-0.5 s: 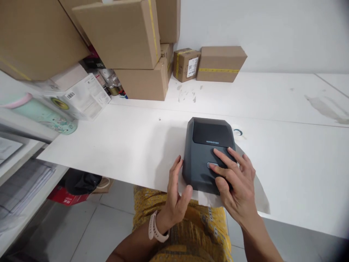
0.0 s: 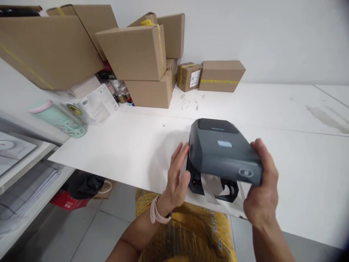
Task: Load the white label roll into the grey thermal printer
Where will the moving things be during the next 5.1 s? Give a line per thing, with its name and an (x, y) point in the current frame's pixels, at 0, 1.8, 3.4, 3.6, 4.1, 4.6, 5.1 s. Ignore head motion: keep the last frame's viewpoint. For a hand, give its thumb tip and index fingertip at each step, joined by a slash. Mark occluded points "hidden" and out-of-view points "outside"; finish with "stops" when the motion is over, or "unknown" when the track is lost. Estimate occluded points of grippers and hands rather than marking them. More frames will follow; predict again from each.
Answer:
white label roll: (239, 142) (239, 142) (221, 141) (210, 146) (206, 148) (209, 150) (209, 150)
loose strip of white label paper: (214, 191) (321, 176) hidden hidden hidden hidden hidden
left hand: (189, 170)/(187, 146) (195, 152)/(183, 129) (193, 153)/(184, 129) (193, 154)/(184, 129) (191, 155)/(184, 129) (192, 154)/(184, 130) (198, 57)/(204, 55)

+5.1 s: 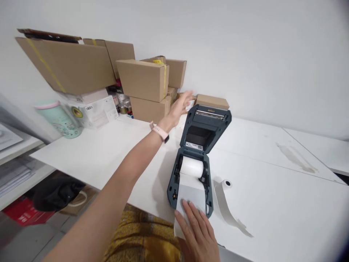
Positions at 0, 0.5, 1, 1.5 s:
grey thermal printer with hinged lid: (196, 156) (201, 161) (197, 176) (198, 178)
left hand: (190, 95)/(195, 93) (208, 146)/(214, 142) (189, 206)/(200, 192) (185, 214)/(198, 196)
right hand: (185, 230)/(174, 212) (189, 232)/(178, 223) (191, 240)/(178, 233) (184, 236)/(173, 231)

